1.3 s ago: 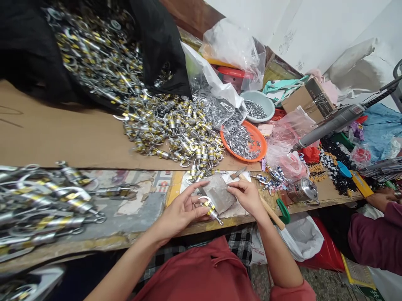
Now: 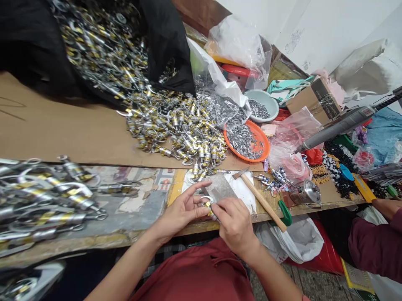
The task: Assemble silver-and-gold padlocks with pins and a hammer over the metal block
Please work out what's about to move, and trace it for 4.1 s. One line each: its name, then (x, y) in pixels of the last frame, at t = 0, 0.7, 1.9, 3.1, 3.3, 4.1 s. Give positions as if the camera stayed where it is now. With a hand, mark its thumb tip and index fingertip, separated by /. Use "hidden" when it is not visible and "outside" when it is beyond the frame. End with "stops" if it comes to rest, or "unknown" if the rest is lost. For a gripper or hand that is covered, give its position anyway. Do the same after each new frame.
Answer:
right hand: (221, 211)/(209, 207) (223, 210)/(209, 206) (222, 210)/(209, 209) (226, 206)/(212, 204) (224, 208)/(211, 205) (234, 203)/(223, 201)

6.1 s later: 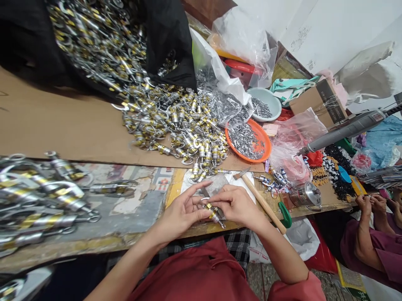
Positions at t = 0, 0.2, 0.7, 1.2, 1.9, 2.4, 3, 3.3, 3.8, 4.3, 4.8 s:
silver-and-gold padlock: (214, 213) (212, 213) (213, 213) (214, 213) (215, 211) (222, 206) (221, 202) (216, 198) (219, 202) (219, 205) (220, 216)
wooden-handled hammer: (262, 201) (262, 201) (260, 198) (256, 226) (251, 198) (256, 206) stops
left hand: (215, 209)/(212, 182) (214, 210)/(211, 183) (214, 210)/(211, 183) (213, 211)/(210, 183) (214, 209)/(211, 205) (220, 205)/(220, 206) (214, 202)/(218, 196) (212, 202)/(215, 184) (212, 200)/(216, 202) (212, 204)/(215, 210) (212, 211)/(217, 217)
right hand: (213, 204)/(203, 205) (222, 194)/(214, 191) (252, 194)/(253, 189) (251, 226)/(240, 211) (242, 187)/(240, 179) (255, 155)/(251, 151) (239, 165)/(234, 165) (226, 198)/(214, 200) (221, 211)/(220, 203) (230, 218)/(219, 216) (231, 227)/(221, 225)

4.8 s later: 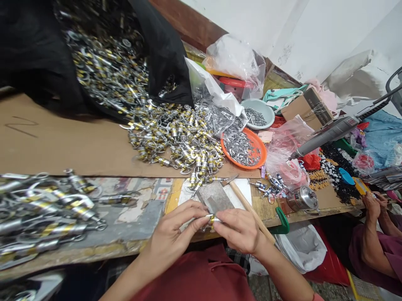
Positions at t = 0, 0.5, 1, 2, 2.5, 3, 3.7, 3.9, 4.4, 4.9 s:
silver-and-gold padlock: (212, 221) (214, 225) (208, 228) (204, 232) (202, 236) (202, 240) (199, 243) (199, 242) (199, 242) (198, 245)
left hand: (204, 217)/(210, 222) (207, 225)/(211, 231) (204, 224)/(208, 228) (201, 227)/(203, 229) (200, 228)/(199, 232) (200, 233)/(199, 235) (198, 235)/(197, 238) stops
right hand: (222, 231)/(212, 229) (223, 233)/(214, 231) (219, 231)/(209, 230) (212, 233)/(205, 233) (206, 238)/(202, 236) (207, 242)/(201, 240) (204, 247)/(201, 242) (202, 247)/(200, 240) (203, 245)/(200, 239) (200, 248)/(198, 239)

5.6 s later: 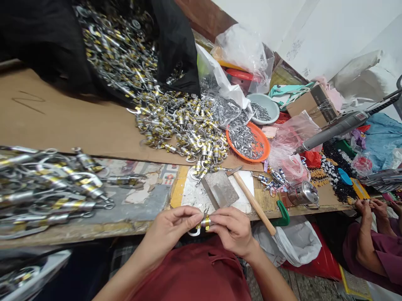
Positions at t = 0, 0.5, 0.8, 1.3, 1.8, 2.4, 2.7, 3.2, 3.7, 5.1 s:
silver-and-gold padlock: (206, 224) (205, 224) (206, 226) (207, 214) (213, 208) (213, 205) (213, 202) (213, 201) (211, 198) (213, 202)
wooden-handled hammer: (253, 201) (253, 201) (253, 201) (253, 201) (253, 201) (253, 201) (253, 201) (253, 201) (253, 201) (252, 213)
left hand: (203, 217)/(203, 220) (202, 218)/(201, 223) (204, 222)/(207, 229) (207, 220)/(200, 199) (213, 207)/(207, 194) (213, 200)/(208, 188) (212, 195)/(204, 185) stops
right hand: (212, 226)/(206, 221) (211, 228)/(204, 224) (212, 231)/(205, 227) (209, 217)/(209, 212) (260, 175)/(253, 171) (250, 152)/(245, 152) (253, 152)/(249, 149) (224, 192)/(211, 190) (214, 206)/(213, 208) (254, 219)/(242, 203)

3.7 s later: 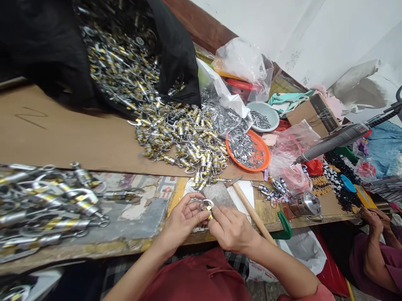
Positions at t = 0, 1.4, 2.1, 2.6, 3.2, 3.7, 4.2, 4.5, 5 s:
silver-and-gold padlock: (210, 213) (212, 217) (216, 215) (217, 216) (218, 217) (214, 216) (215, 224) (211, 226) (209, 227)
wooden-handled hammer: (252, 213) (253, 229) (254, 208) stops
left hand: (212, 211)/(204, 199) (214, 212)/(203, 198) (214, 214)/(213, 214) (213, 217)/(214, 219) (212, 218)/(212, 216) (213, 219)/(213, 207) (211, 228)/(213, 221) (211, 228)/(214, 224) (210, 228)/(214, 227)
right hand: (212, 223)/(212, 224) (254, 235)/(241, 219) (251, 172)/(248, 168) (249, 161)/(246, 160) (222, 195)/(218, 201) (223, 214)/(215, 220) (220, 225)/(216, 228) (219, 226)/(212, 232) (219, 227)/(210, 232)

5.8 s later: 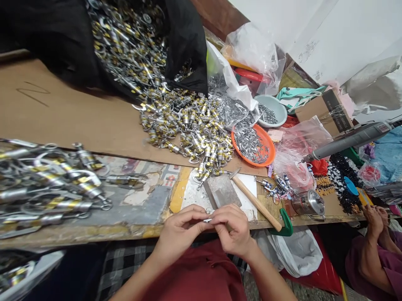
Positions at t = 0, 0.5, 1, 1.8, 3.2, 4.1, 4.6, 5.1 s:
silver-and-gold padlock: (208, 220) (207, 219) (206, 221) (217, 219) (215, 226) (212, 222) (210, 222) (207, 220)
right hand: (217, 221)/(208, 226) (215, 220)/(207, 225) (217, 223)/(207, 226) (225, 220)/(217, 223) (224, 231)/(215, 228) (218, 227)/(212, 223) (214, 226)/(210, 222) (213, 225)/(210, 221)

